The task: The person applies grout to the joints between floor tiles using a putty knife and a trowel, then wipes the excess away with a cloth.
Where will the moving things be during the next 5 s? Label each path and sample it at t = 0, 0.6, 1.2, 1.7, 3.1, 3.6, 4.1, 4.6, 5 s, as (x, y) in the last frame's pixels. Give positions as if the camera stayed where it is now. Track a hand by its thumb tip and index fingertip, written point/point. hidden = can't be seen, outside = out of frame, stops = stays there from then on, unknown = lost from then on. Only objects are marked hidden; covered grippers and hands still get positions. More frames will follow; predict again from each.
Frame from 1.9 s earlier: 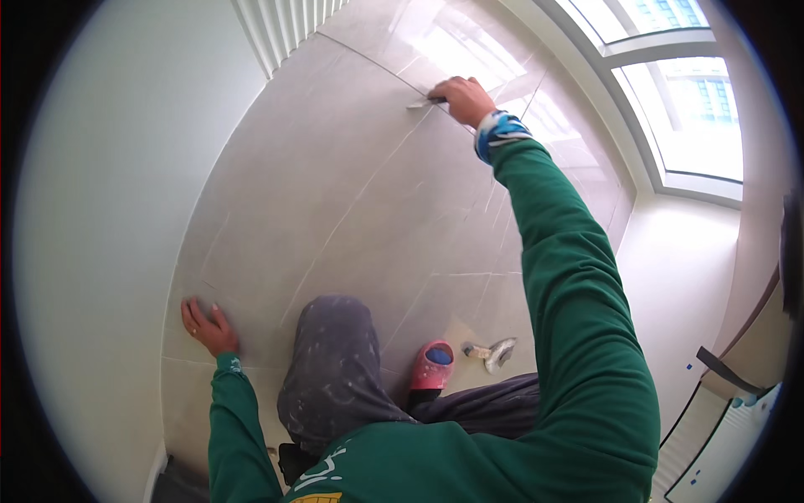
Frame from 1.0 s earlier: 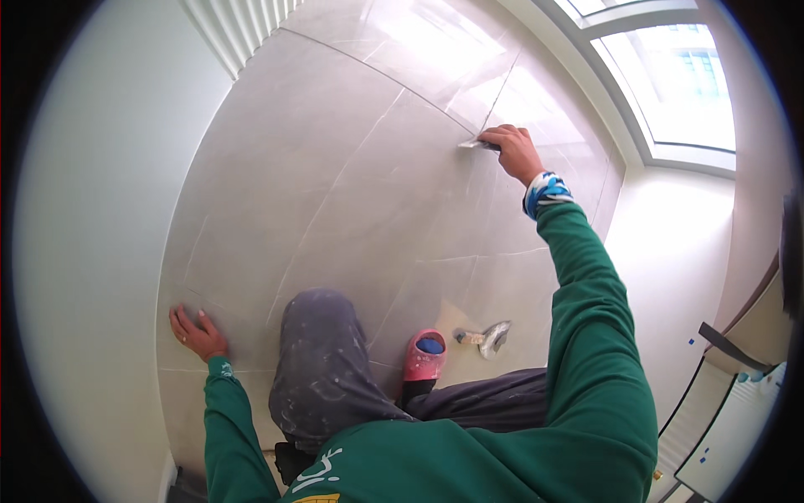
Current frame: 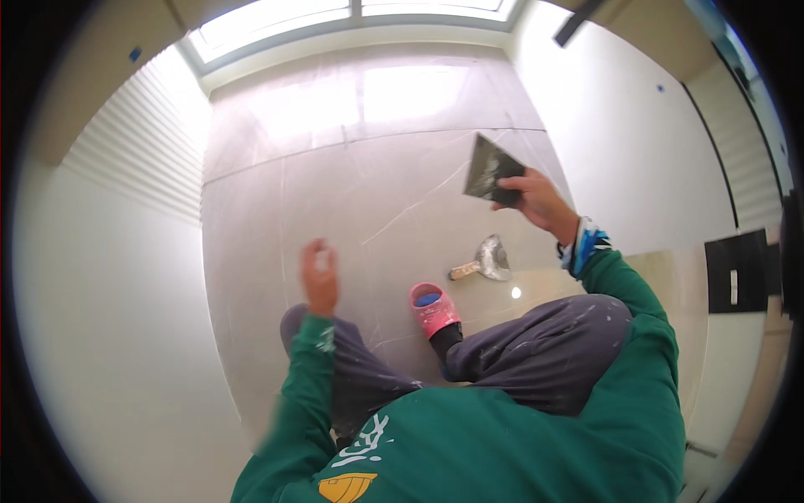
black rectangular scraper: (494, 172) (482, 169) (478, 134) (348, 121) (427, 190) (435, 186) (436, 206) (434, 166) (388, 164)
wide putty knife with wooden handle: (489, 262) (475, 250) (405, 260) (460, 180) outside outside (363, 478) (245, 255) (218, 217)
left hand: (329, 250)/(323, 243) (450, 266)/(444, 252) (382, 234)/(381, 216) (306, 211)/(315, 188) (349, 283)/(368, 252) (347, 285)/(349, 256) (359, 291)/(357, 267) (298, 246)/(298, 249) (298, 235)/(298, 239)
right hand: (501, 182)/(492, 175) (488, 182)/(477, 170) (489, 156)/(477, 125) (400, 138)/(361, 113) (458, 200)/(418, 177) (486, 181)/(434, 189) (463, 214)/(425, 220) (453, 160)/(432, 164) (405, 147)/(387, 160)

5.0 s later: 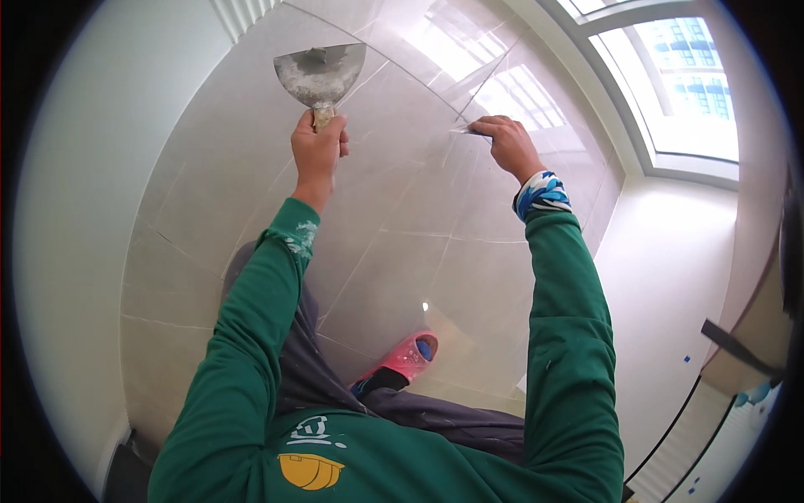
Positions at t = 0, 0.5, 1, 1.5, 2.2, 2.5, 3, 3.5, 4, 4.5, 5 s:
black rectangular scraper: (471, 131) (466, 139) (473, 143) (448, 152) (430, 188) (433, 207) (410, 230) (416, 254) (390, 279) (398, 282) (420, 253)
wide putty knife with wooden handle: (320, 79) (309, 97) (309, 94) (313, 96) (309, 102) (304, 107) (306, 108) (312, 120) (326, 113) (341, 108) (355, 102)
left hand: (341, 117)/(336, 118) (334, 133)/(327, 134) (336, 131)/(330, 132) (337, 132)/(333, 134) (334, 131)/(330, 133) (331, 130)/(329, 131) (337, 129)/(334, 131) (333, 129)/(331, 131) (335, 136)/(334, 136) (332, 110)/(334, 110) (359, 137)/(357, 138)
right hand: (498, 135)/(473, 127) (493, 144)/(468, 138) (503, 145)/(477, 141) (476, 152)/(448, 146) (456, 192)/(431, 184) (459, 212)/(429, 205) (433, 237)/(410, 227) (435, 264)/(414, 251) (414, 289)/(393, 274) (416, 295)/(399, 278) (447, 263)/(430, 245)

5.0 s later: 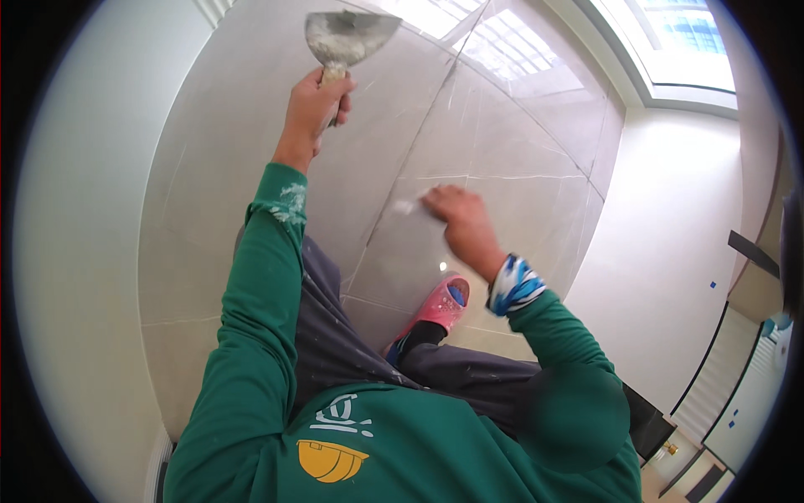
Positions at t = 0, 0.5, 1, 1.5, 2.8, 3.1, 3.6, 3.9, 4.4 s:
black rectangular scraper: (417, 206) (495, 72) (509, 170) (501, 156) (301, 249) (387, 222) (497, 269) (450, 286) (403, 333)
wide putty knife with wooden handle: (347, 43) (433, 76) (421, 68) (432, 75) (428, 63) (426, 54) (422, 198) (410, 227) (385, 277)
left hand: (351, 79)/(348, 81) (402, 101)/(413, 115) (394, 99)/(397, 109) (403, 106)/(401, 116) (407, 89)/(402, 98) (400, 80)/(397, 90) (364, 176)/(369, 207) (346, 205)/(350, 232) (330, 230)/(352, 232)
right hand: (447, 216)/(428, 197) (503, 98)/(496, 59) (523, 197)/(513, 164) (509, 171)/(506, 157) (301, 269)/(308, 256) (384, 244)/(389, 218) (467, 284)/(512, 253) (438, 293)/(460, 252) (419, 336)/(413, 302)

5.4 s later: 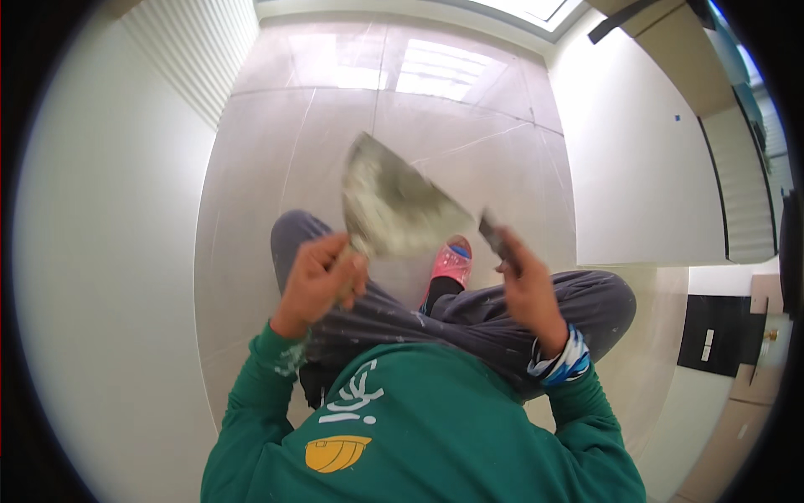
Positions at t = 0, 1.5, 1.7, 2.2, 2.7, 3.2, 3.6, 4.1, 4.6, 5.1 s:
black rectangular scraper: (498, 239) (390, 245) (390, 242) (396, 251) (399, 261) (397, 266) (403, 280) (401, 292) (380, 279) (397, 225)
wide putty knife with wooden handle: (393, 205) (255, 205) (258, 203) (256, 204) (257, 204) (255, 205) (254, 204) (259, 201) (244, 201) (244, 200)
left hand: (364, 256)/(373, 258) (271, 229)/(277, 235) (274, 227)/(280, 236) (272, 230)/(279, 241) (273, 228)/(279, 236) (271, 229)/(278, 238) (269, 228)/(277, 236) (271, 227)/(278, 234) (258, 226)/(266, 233) (259, 225)/(266, 233)
right hand: (512, 268)/(498, 233) (410, 237)/(394, 239) (407, 242)/(393, 241) (412, 253)/(397, 251) (414, 263)/(397, 261) (414, 267)/(399, 264) (416, 283)/(400, 279) (417, 286)/(401, 280) (393, 290)/(392, 281) (413, 234)/(403, 229)

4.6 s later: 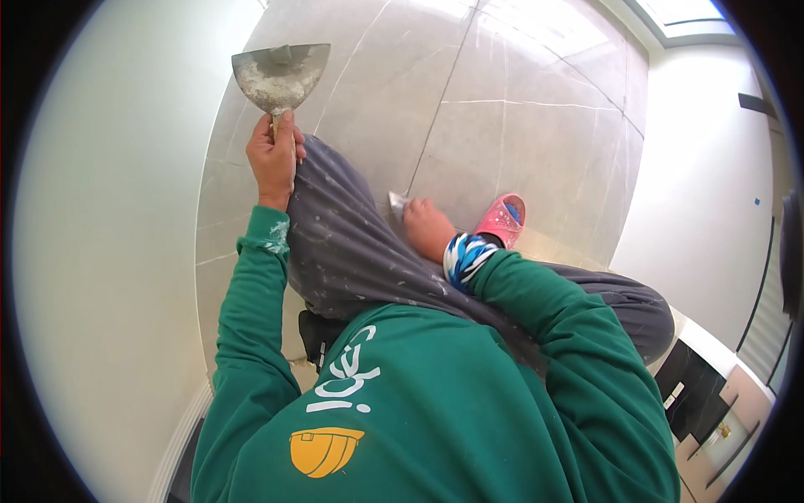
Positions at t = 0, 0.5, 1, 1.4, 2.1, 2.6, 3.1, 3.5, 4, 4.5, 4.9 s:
black rectangular scraper: (401, 205) (439, 155) (421, 168) (565, 65) (721, 149) hidden (707, 150) (718, 158) (739, 201) (682, 224) (691, 248)
wide putty knife with wooden handle: (280, 80) (280, 80) (286, 79) (448, 80) outside (633, 36) (682, 118) (694, 81) (656, 105) (664, 193) (630, 161)
left hand: (288, 112)/(295, 122) (289, 111)/(294, 122) (293, 109)/(297, 121) (405, 105)/(414, 115) (579, 53)/(580, 38) (589, 48)/(596, 26) (636, 102)/(637, 118) (651, 103)/(668, 78) (625, 111)/(630, 100) (637, 167)/(635, 182) (607, 168)/(600, 165)
right hand: (411, 221)/(413, 212) (452, 171)/(443, 162) (438, 180)/(425, 168) (573, 100)/(560, 54) (731, 179)/(713, 146) unknown

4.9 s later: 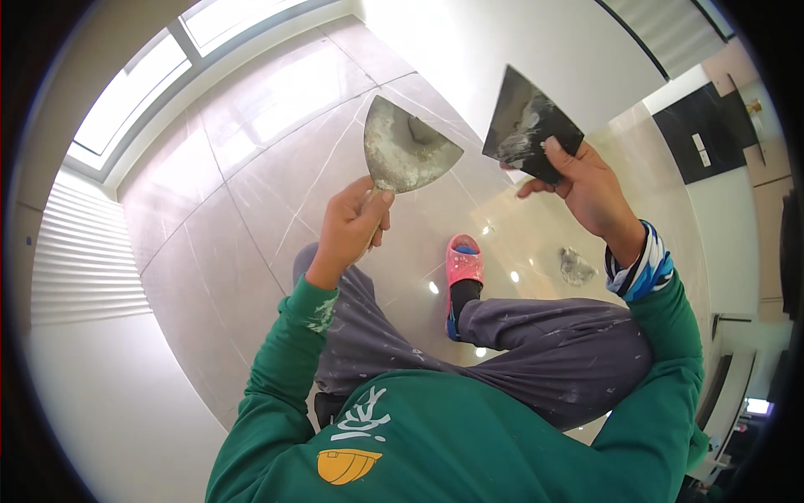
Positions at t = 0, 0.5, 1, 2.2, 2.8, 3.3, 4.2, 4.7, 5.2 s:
black rectangular scraper: (529, 128) (512, 149) (525, 152) (545, 163) (543, 142) (545, 156) (549, 153) (536, 156) (532, 150)
wide putty knife with wooden handle: (403, 151) (425, 156) (466, 157) (446, 137) (426, 122) (455, 118) (456, 120) (453, 124) (451, 128)
left hand: (391, 192)/(393, 186) (415, 199)/(412, 193) (458, 192)/(452, 186) (439, 170)/(436, 170) (420, 153)/(419, 155) (458, 148)/(451, 154) (456, 149)/(450, 152) (453, 152)/(446, 156) (454, 157)/(446, 159)
right hand: (541, 145)/(519, 132) (543, 167)/(516, 144) (554, 174)/(527, 147) (546, 174)/(545, 175) (542, 152)/(543, 154) (546, 178)/(545, 179) (562, 160)/(552, 152) (561, 166)/(544, 159) (557, 150)/(537, 147)

